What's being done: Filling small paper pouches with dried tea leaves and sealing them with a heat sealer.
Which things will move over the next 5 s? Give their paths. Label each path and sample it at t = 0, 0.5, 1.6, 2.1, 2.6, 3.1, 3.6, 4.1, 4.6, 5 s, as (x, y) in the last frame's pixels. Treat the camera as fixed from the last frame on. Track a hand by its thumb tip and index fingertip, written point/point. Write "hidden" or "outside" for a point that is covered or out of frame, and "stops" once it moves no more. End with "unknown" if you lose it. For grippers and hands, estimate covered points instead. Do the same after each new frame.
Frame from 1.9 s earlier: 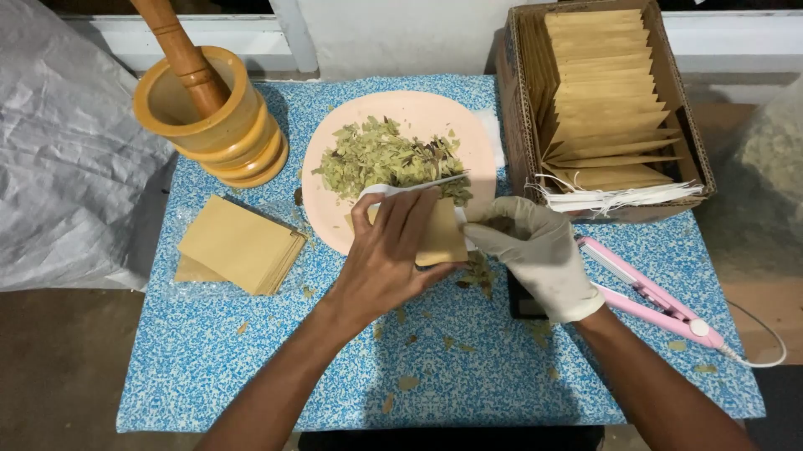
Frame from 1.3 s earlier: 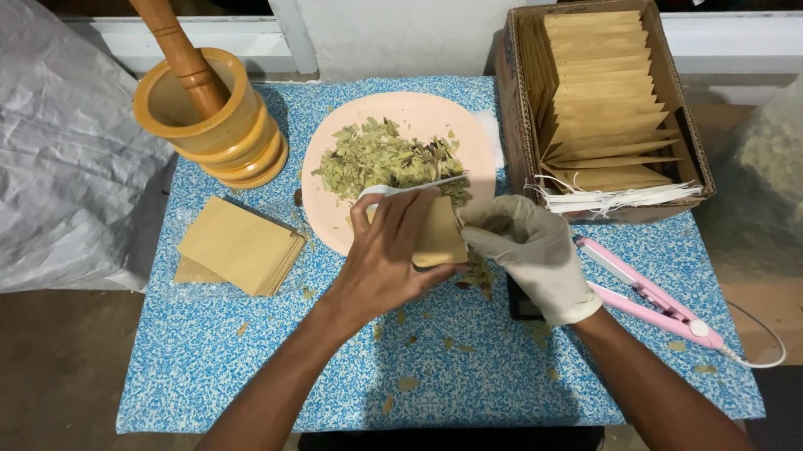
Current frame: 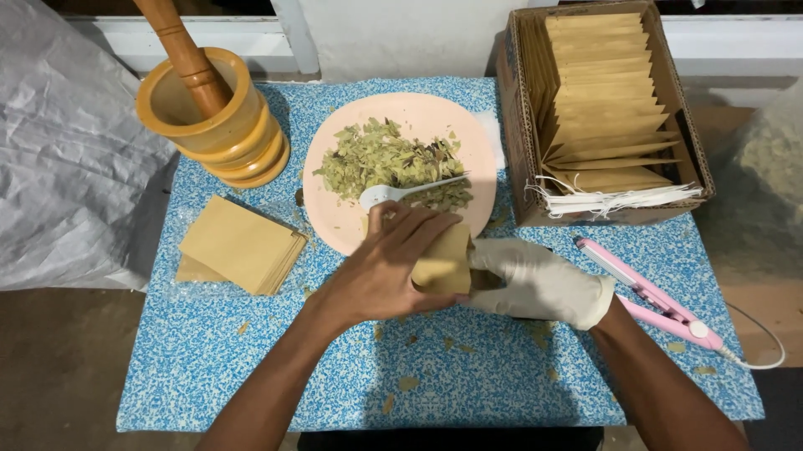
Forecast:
brown paper pouch: (435, 258) (439, 259) (437, 253) (434, 247) (437, 252) (431, 240) (430, 230) (428, 238) (429, 263) (431, 273)
handful of dried tea leaves: (484, 279) (486, 282) (488, 273) (489, 268) (488, 268) (482, 256) hidden hidden hidden hidden
left hand: (462, 304)/(458, 221) (468, 304)/(464, 224) (463, 296)/(455, 217) (461, 292)/(450, 210) (466, 296)/(456, 214) (461, 289)/(445, 202) (458, 274)/(435, 189) (436, 227)/(427, 212) (454, 240)/(439, 242) (440, 230)/(432, 244)
right hand: (484, 303)/(460, 277) (468, 307)/(453, 291) (476, 299)/(452, 271) (472, 287)/(444, 257) (476, 290)/(445, 256) (482, 273)/(454, 251) (450, 264)/(446, 240) (449, 264)/(448, 228) (457, 252)/(458, 233) (461, 252)/(460, 233)

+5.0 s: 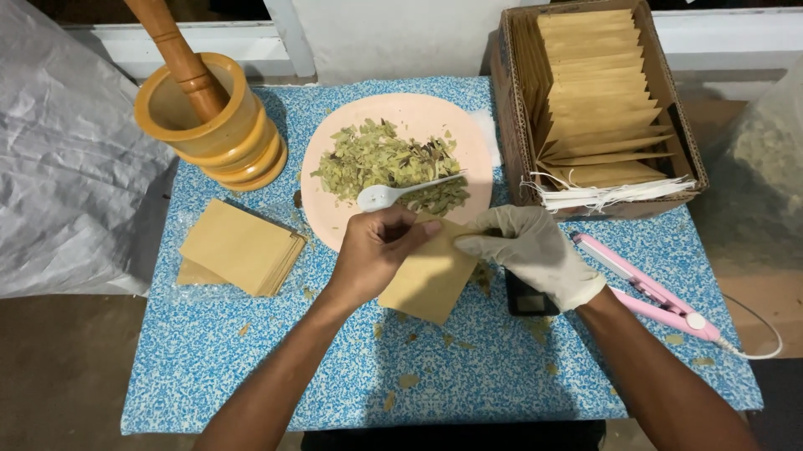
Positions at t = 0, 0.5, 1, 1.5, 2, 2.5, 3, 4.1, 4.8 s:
brown paper pouch: (428, 271) (428, 255) (436, 253) (437, 245) (437, 246) (433, 234) (426, 234) (438, 255) (443, 259)
pink heat sealer: (647, 294) (647, 294) (647, 294) (647, 294) (641, 292) (600, 288) (496, 232) (487, 241) (492, 241)
left hand: (435, 228)/(428, 242) (428, 221)/(432, 218) (429, 223)/(437, 221) (424, 218)/(430, 218) (423, 218)/(429, 218) (414, 211)/(422, 206) (414, 212)/(420, 204) (439, 229)/(444, 223) (441, 230)/(449, 225)
right hand: (457, 249)/(456, 230) (451, 241)/(450, 227) (465, 248)/(473, 235) (597, 296)/(624, 244) (590, 302)/(612, 246) (572, 305)/(589, 239) (464, 249)/(488, 206) (451, 255)/(472, 224) (446, 248)/(464, 234)

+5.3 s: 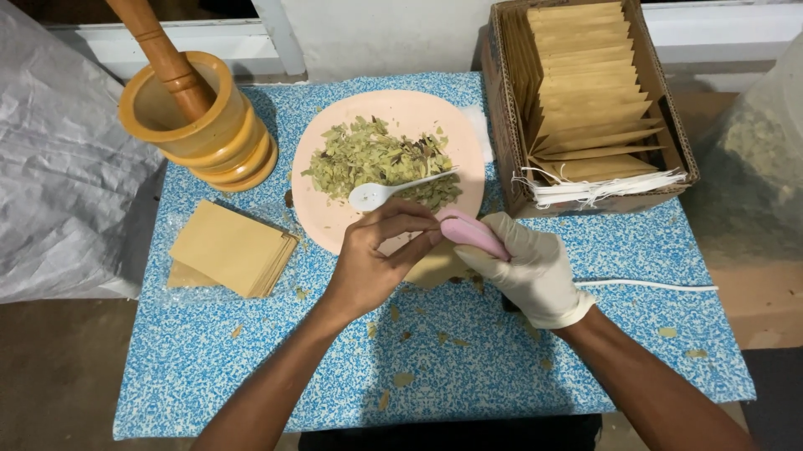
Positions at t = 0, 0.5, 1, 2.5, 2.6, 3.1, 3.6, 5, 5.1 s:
brown paper pouch: (437, 257) (441, 255) (439, 255) (438, 255) (439, 256) (444, 248) stops
pink heat sealer: (483, 241) (488, 237) (490, 235) (490, 234) (490, 234) (496, 225) stops
left hand: (437, 233)/(444, 228) (436, 232)/(441, 230) (436, 229)/(443, 229) (435, 230)/(442, 230) (435, 229)/(442, 230) (441, 243)/(447, 239) (443, 259)/(444, 248) stops
right hand: (441, 245)/(458, 239) (453, 241)/(463, 237) (459, 238)/(471, 239) (457, 235)/(471, 243) (456, 234)/(470, 242) (464, 228)/(472, 231) (472, 226)/(484, 225) (466, 226)/(475, 226) (467, 225)/(476, 225)

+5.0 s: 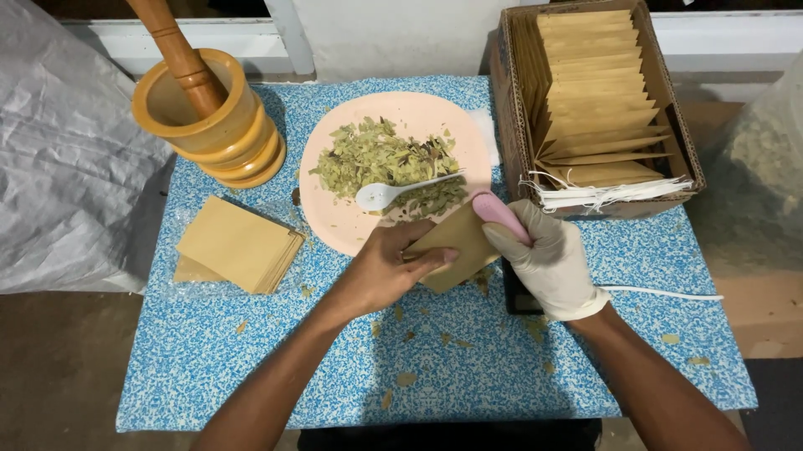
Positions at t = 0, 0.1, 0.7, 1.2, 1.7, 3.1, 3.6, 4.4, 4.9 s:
left hand: (449, 263)/(453, 247) (448, 260)/(451, 251) (440, 230)/(447, 233) (433, 225)/(437, 228) (441, 230)/(442, 225) stops
right hand: (472, 227)/(481, 227) (473, 227)/(482, 227) (473, 228)/(482, 230) (471, 228)/(482, 234) (463, 233)/(474, 237) stops

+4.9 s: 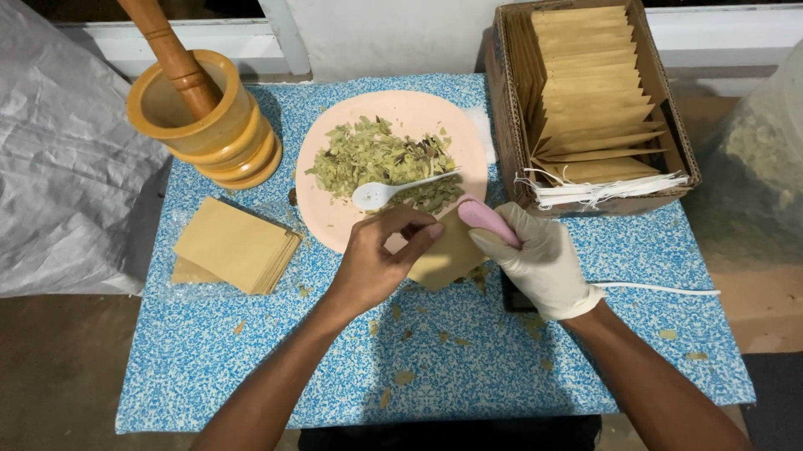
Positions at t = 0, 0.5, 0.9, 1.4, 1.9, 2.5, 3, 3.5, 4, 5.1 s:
brown paper pouch: (445, 251) (445, 251) (444, 250) (445, 250) (453, 239) (458, 233) (460, 228) (459, 234) (453, 241) (448, 252)
pink heat sealer: (494, 227) (494, 227) (494, 226) (494, 228) (503, 219) (512, 210) (516, 206) (517, 206) (506, 215) (496, 231)
left hand: (433, 230)/(440, 228) (434, 227)/(443, 228) (434, 227)/(442, 226) (434, 227)/(442, 224) (433, 226)/(435, 227) (439, 238)/(432, 231) (430, 227)/(429, 214) (430, 230)/(418, 232) (437, 231)/(427, 229) (436, 230)/(439, 235)
right hand: (453, 230)/(469, 238) (454, 230)/(471, 239) (454, 231)/(471, 239) (451, 229)/(468, 238) (470, 226)/(480, 230) (481, 217)/(493, 216) (487, 211)/(498, 212) (486, 213)/(497, 211) (475, 221)/(486, 224) (459, 223)/(478, 234)

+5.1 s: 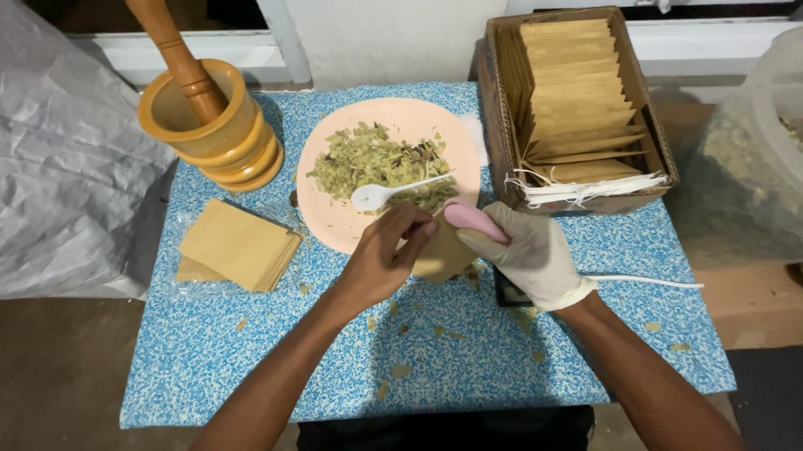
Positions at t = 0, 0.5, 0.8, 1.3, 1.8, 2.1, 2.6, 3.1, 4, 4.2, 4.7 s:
brown paper pouch: (442, 248) (445, 229) (445, 229) (442, 225) (473, 229) (510, 197) (543, 114) (545, 105) (533, 145) (530, 151) (530, 158)
pink heat sealer: (486, 227) (585, 247) (615, 270) (618, 266) (656, 272) stops
left hand: (431, 228)/(434, 232) (420, 222)/(420, 224) (417, 220)/(418, 220) (418, 216)/(418, 218) (449, 221)/(452, 221) (490, 190)/(490, 190) (533, 85)/(534, 103) (555, 84)/(549, 63) (528, 100)/(525, 106) (523, 108)/(518, 117) (528, 110)/(522, 124)
right hand: (452, 220)/(470, 231) (543, 251)/(565, 219) (569, 289)/(564, 235) (568, 283)/(602, 219) (499, 243)/(494, 173) (587, 150)/(531, 138) (499, 199)/(536, 132) (531, 173)/(564, 109) (517, 164)/(531, 132) (516, 165)/(528, 134) (521, 167)/(528, 147)

